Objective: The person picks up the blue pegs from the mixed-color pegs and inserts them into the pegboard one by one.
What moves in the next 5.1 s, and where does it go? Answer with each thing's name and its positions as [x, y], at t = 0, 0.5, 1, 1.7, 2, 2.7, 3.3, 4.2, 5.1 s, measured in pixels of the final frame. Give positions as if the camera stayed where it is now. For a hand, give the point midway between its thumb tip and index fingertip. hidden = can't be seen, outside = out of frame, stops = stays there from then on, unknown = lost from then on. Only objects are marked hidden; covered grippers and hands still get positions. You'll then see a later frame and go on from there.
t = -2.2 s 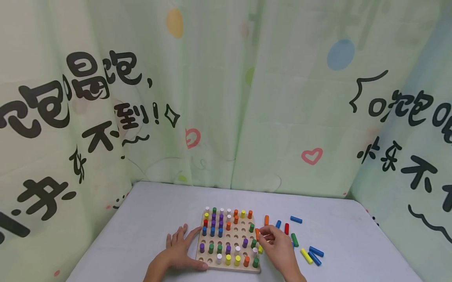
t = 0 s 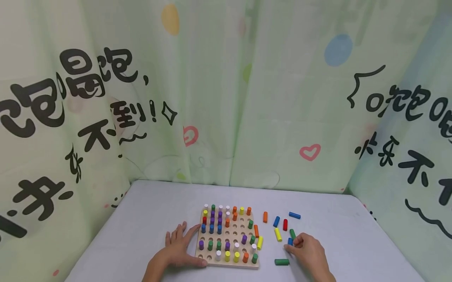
blue peg: [290, 242] [290, 242] [290, 240] [280, 232] [275, 232] [262, 231] [253, 229] [242, 228] [232, 231]
right hand: [294, 244] [297, 245] [297, 242] [286, 235] [282, 233] [269, 231] [259, 230] [249, 227] [238, 225]

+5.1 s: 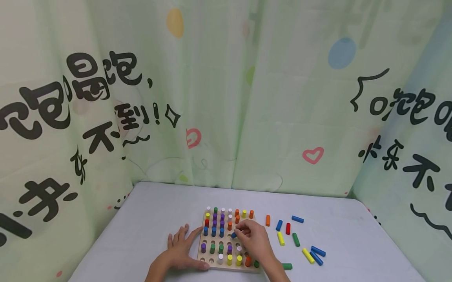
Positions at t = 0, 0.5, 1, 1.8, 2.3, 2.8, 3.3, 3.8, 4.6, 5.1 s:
right hand: [241, 228] [236, 227] [236, 228] [252, 226] [266, 227] [278, 230] [282, 229] stops

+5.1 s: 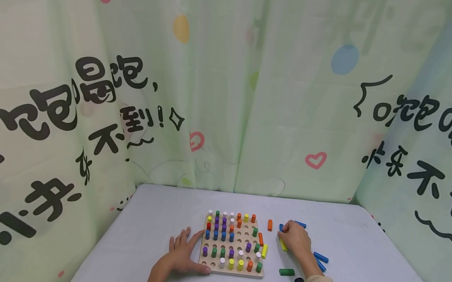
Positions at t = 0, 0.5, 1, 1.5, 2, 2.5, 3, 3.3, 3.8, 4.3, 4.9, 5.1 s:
blue peg: [281, 228] [280, 229] [278, 229] [273, 229] [264, 228] [252, 230] [242, 237] stops
right hand: [287, 231] [287, 232] [286, 232] [281, 231] [272, 230] [261, 231] [251, 231] [248, 230] [246, 231] [248, 231] [261, 237] [269, 238]

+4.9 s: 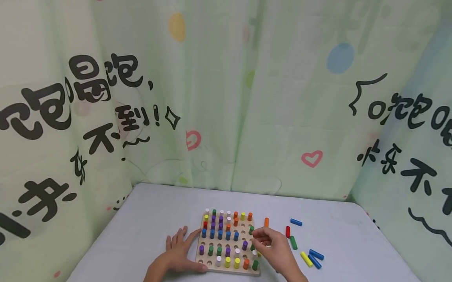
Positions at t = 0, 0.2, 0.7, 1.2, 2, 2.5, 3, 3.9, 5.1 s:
blue peg: [314, 261] [314, 261] [314, 261] [314, 261] [314, 261] [313, 260] [313, 260] [309, 255] [279, 243]
right hand: [257, 235] [265, 236] [284, 239] [301, 246] [319, 257] [320, 261] [320, 261] [315, 256] [285, 243]

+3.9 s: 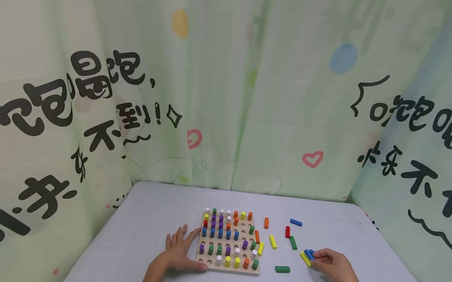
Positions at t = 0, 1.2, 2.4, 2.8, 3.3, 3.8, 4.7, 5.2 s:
blue peg: [309, 255] [279, 243] [259, 238] [253, 235] [247, 236] stops
right hand: [315, 256] [285, 243] [269, 234] [262, 230] [255, 229] [252, 229] [262, 233] [272, 238]

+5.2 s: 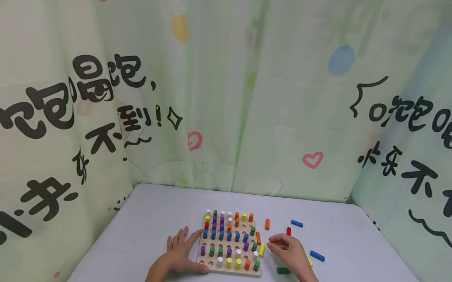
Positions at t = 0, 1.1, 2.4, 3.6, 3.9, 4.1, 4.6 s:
blue peg: [317, 255] hidden [316, 255] [316, 255] [314, 253] [311, 252] [303, 248]
right hand: [273, 239] [303, 246] [323, 253] [322, 255] [319, 254] [316, 253] [307, 248]

